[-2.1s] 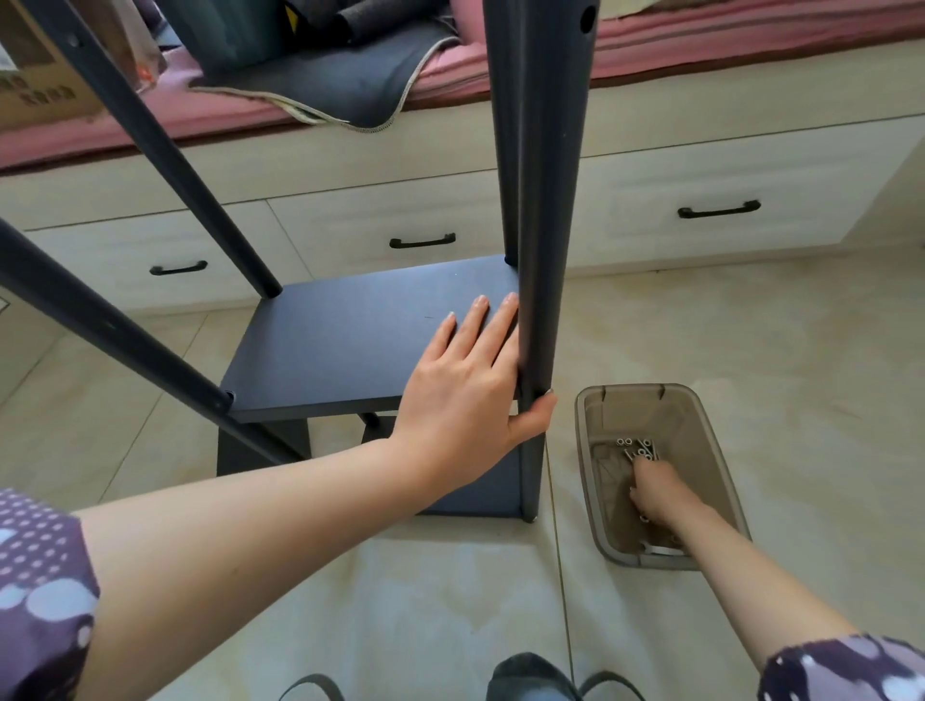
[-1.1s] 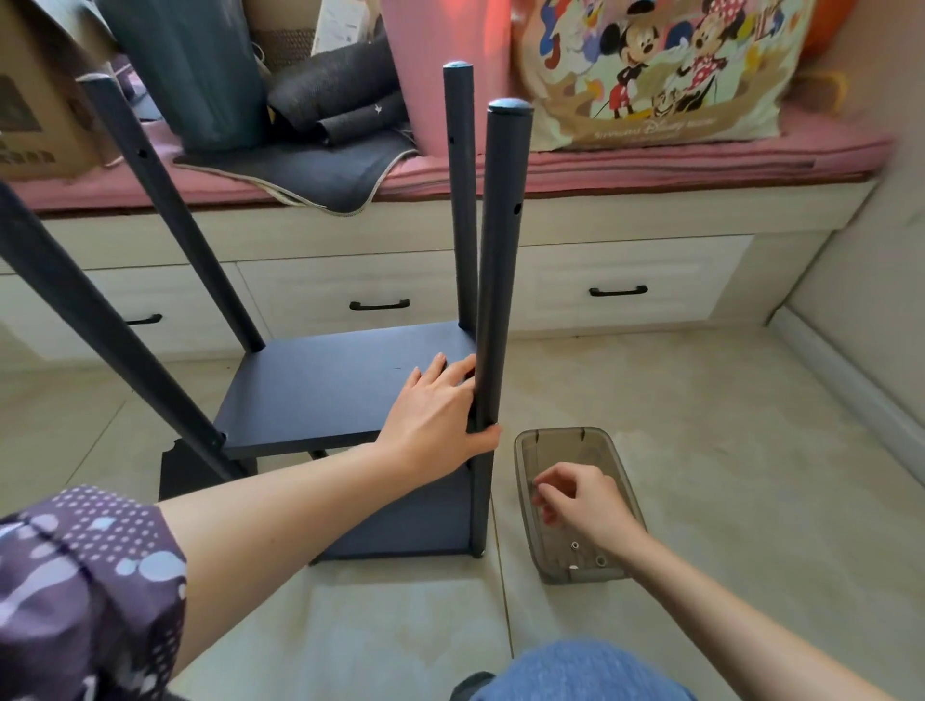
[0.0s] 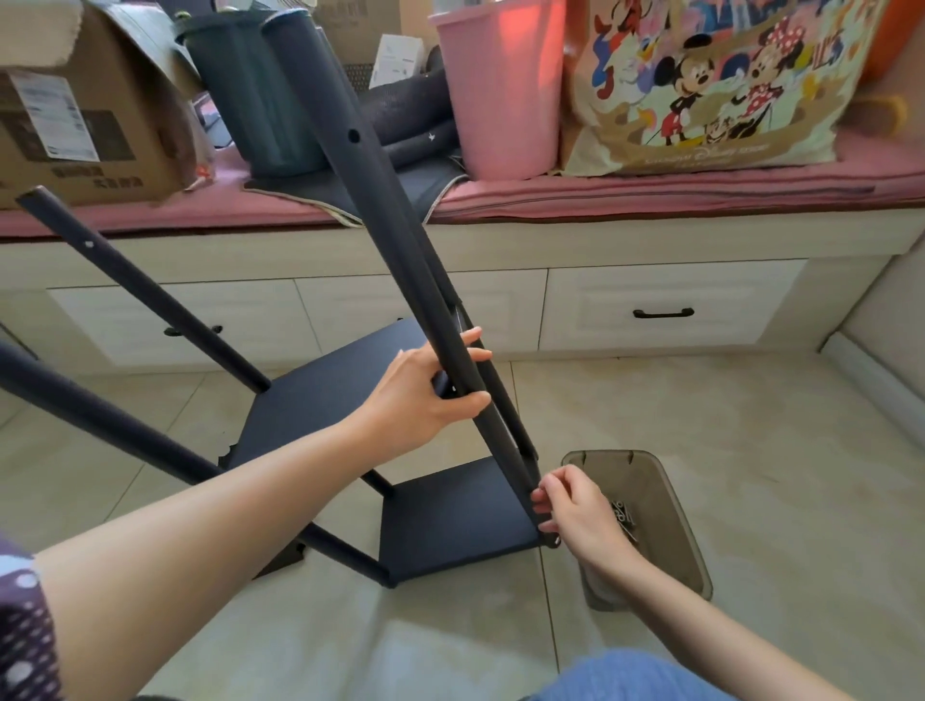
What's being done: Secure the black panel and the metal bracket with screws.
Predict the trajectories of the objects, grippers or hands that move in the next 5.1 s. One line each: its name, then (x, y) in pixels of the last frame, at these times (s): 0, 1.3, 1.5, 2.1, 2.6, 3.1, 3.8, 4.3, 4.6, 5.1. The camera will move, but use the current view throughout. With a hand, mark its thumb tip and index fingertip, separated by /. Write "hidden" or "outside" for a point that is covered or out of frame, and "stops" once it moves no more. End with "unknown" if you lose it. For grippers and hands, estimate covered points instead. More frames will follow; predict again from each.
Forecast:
black metal shelf rack: (340, 387) (185, 518) (157, 554) (169, 629) (189, 625) (203, 616) (211, 627) (207, 637) (211, 641) (202, 624)
small silver nut: hidden hidden hidden hidden hidden hidden hidden (180, 532) (178, 529) (210, 513)
left hand: (484, 394)/(493, 356) (200, 394)/(208, 374) (143, 414)/(148, 403) (96, 493)/(102, 493) (131, 492)/(145, 500) (159, 485)/(165, 497) (148, 482)/(121, 468) (130, 515)/(156, 483) (147, 536)/(154, 486) (189, 519)/(154, 479)
right hand: (548, 475)/(538, 488) (411, 381)/(408, 395) (367, 371)/(368, 384) (291, 389)/(297, 399) (272, 414)/(280, 421) (283, 420)/(287, 423) (198, 528)/(185, 544) (155, 537)/(185, 544) (154, 534)/(177, 541) (214, 511)/(201, 510)

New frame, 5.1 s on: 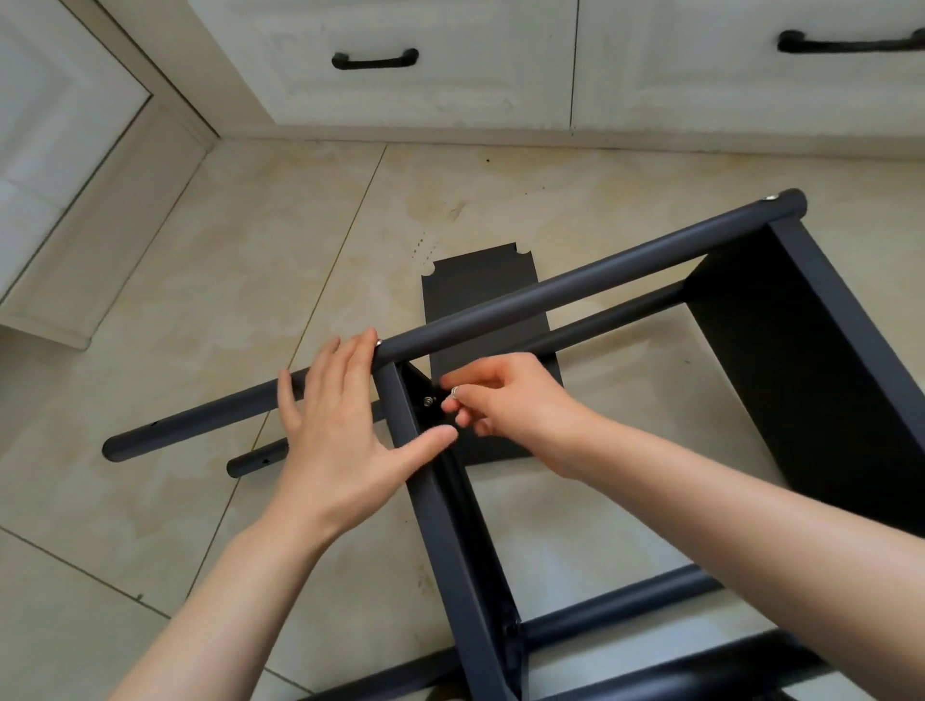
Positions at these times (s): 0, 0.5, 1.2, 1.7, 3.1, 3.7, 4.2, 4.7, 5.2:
black metal shelf rack: (454, 542) (455, 541) (439, 541) (441, 547) (436, 544) (435, 532) (432, 524) stops
small silver nut: (454, 392) hidden hidden hidden (466, 401) (421, 380) (408, 375) hidden hidden
left hand: (445, 424)/(372, 326) (457, 453)/(367, 316) (435, 456)/(376, 314) (451, 440)/(370, 324) (365, 377)/(374, 335) stops
right hand: (460, 390)/(439, 384) (496, 586)/(503, 614) (583, 632)/(569, 653) (564, 626)/(552, 650) (465, 405)/(461, 397) (422, 384)/(416, 382) (404, 379)/(395, 377) (393, 379)/(383, 379) (389, 384)/(376, 387)

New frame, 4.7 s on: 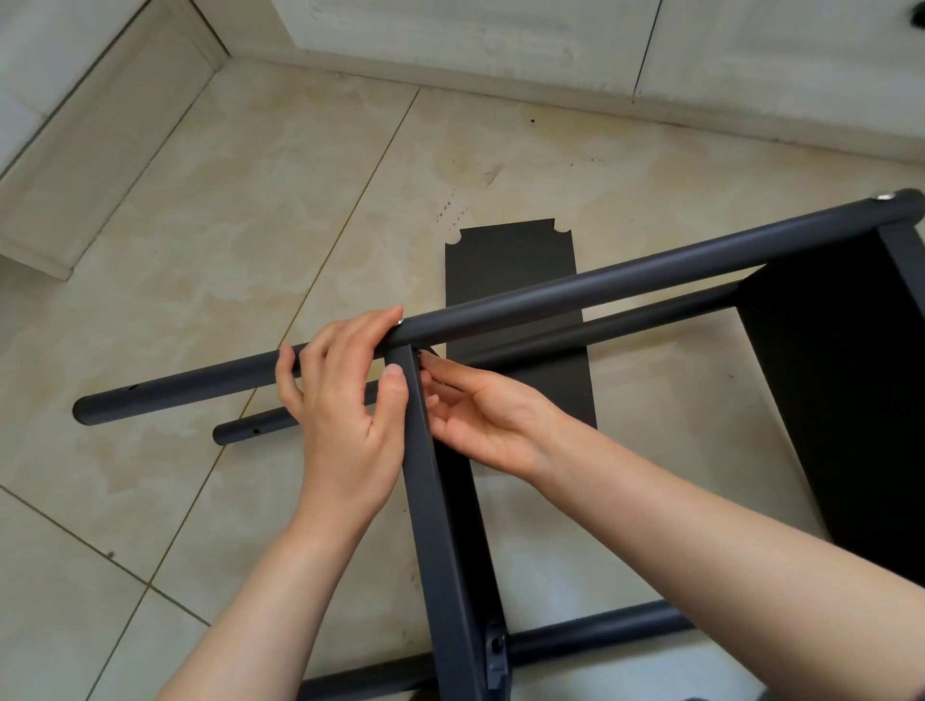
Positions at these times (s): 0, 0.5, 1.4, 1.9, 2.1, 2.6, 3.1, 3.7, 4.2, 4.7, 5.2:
right hand: (412, 363)/(400, 361) (406, 368)/(388, 367) (407, 374)/(400, 361) (408, 372)/(390, 370) (408, 364)/(393, 358) (404, 374)/(390, 363) (407, 374)/(393, 362) (401, 379)/(387, 370) (407, 367)/(390, 373) (408, 369)/(391, 371) (417, 360)/(401, 371)

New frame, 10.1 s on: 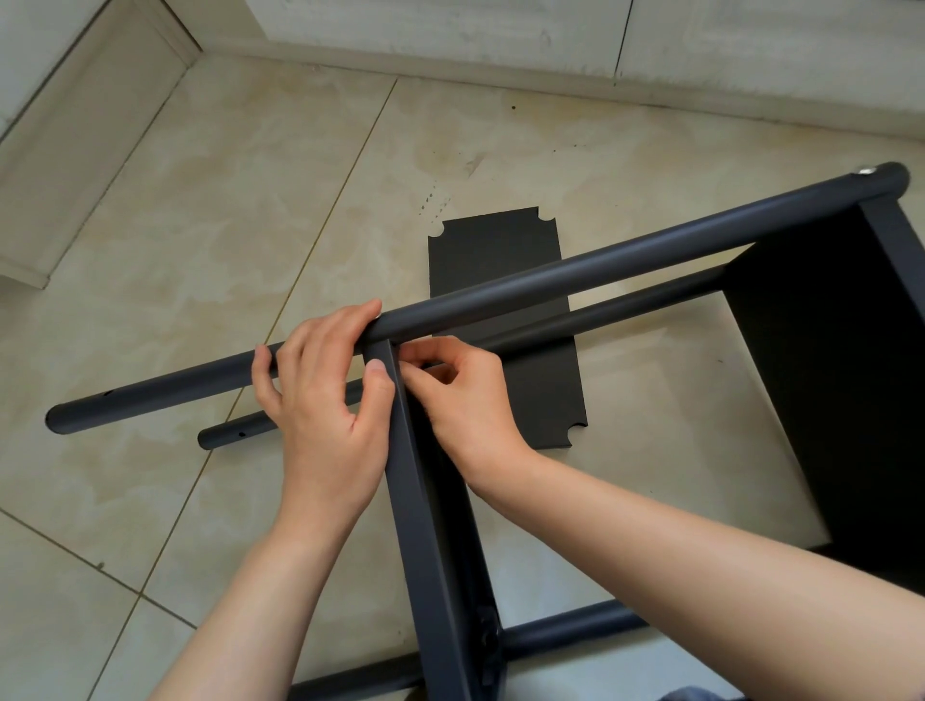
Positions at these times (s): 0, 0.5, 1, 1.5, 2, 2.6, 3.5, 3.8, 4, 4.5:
black metal shelf rack: (434, 530) (433, 531) (433, 532) (435, 538) (440, 536) (423, 603) outside hidden hidden hidden
left hand: (369, 361)/(377, 303) (367, 360)/(376, 304) (367, 360)/(377, 303) (368, 362)/(373, 301) (384, 407)/(364, 325) outside outside unknown
right hand: (390, 357)/(390, 358) (389, 360)/(389, 357) (397, 355)/(388, 355) (402, 353)/(381, 358) (462, 469)/(449, 483) outside/(534, 684) outside unknown

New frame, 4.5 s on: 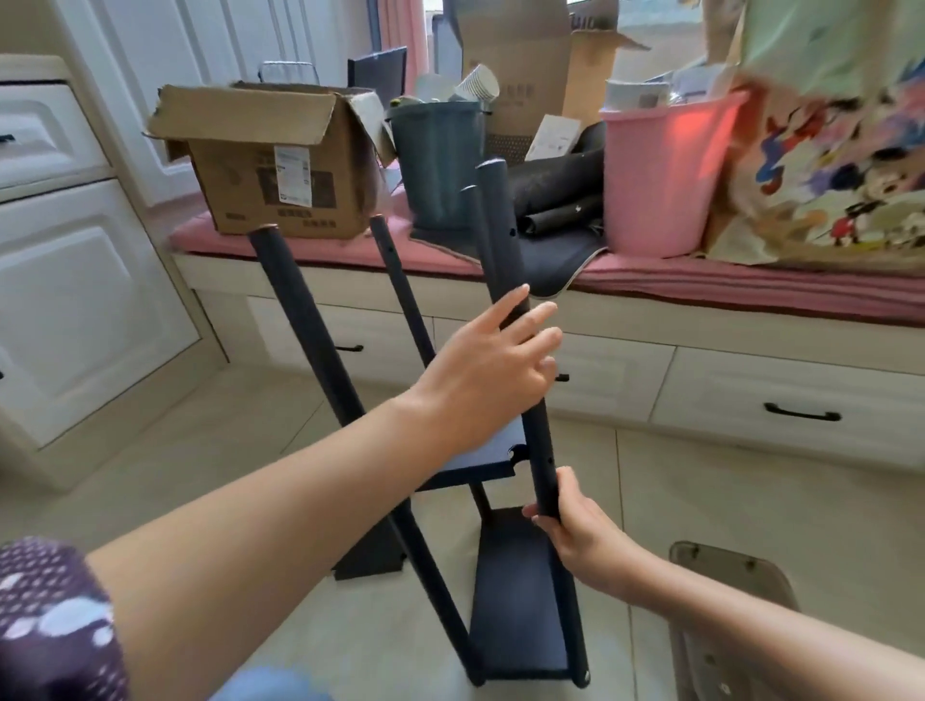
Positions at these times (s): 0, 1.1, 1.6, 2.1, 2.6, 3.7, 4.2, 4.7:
black metal shelf rack: (477, 451) (538, 410) (535, 422) (570, 434) (564, 434) (539, 447) stops
left hand: (506, 366)/(540, 354) (523, 447)/(521, 433) (627, 512)/(611, 476) (691, 533)/(661, 495) (581, 543)/(626, 484) (539, 512)/(593, 453) (538, 513)/(603, 457) (568, 514)/(612, 463)
right hand: (539, 514)/(539, 495) (615, 489)/(621, 478) (649, 486)/(651, 501) (716, 511)/(688, 490) (663, 510)/(651, 475) (650, 494)/(655, 479) (637, 476)/(652, 468) (637, 472)/(651, 467)

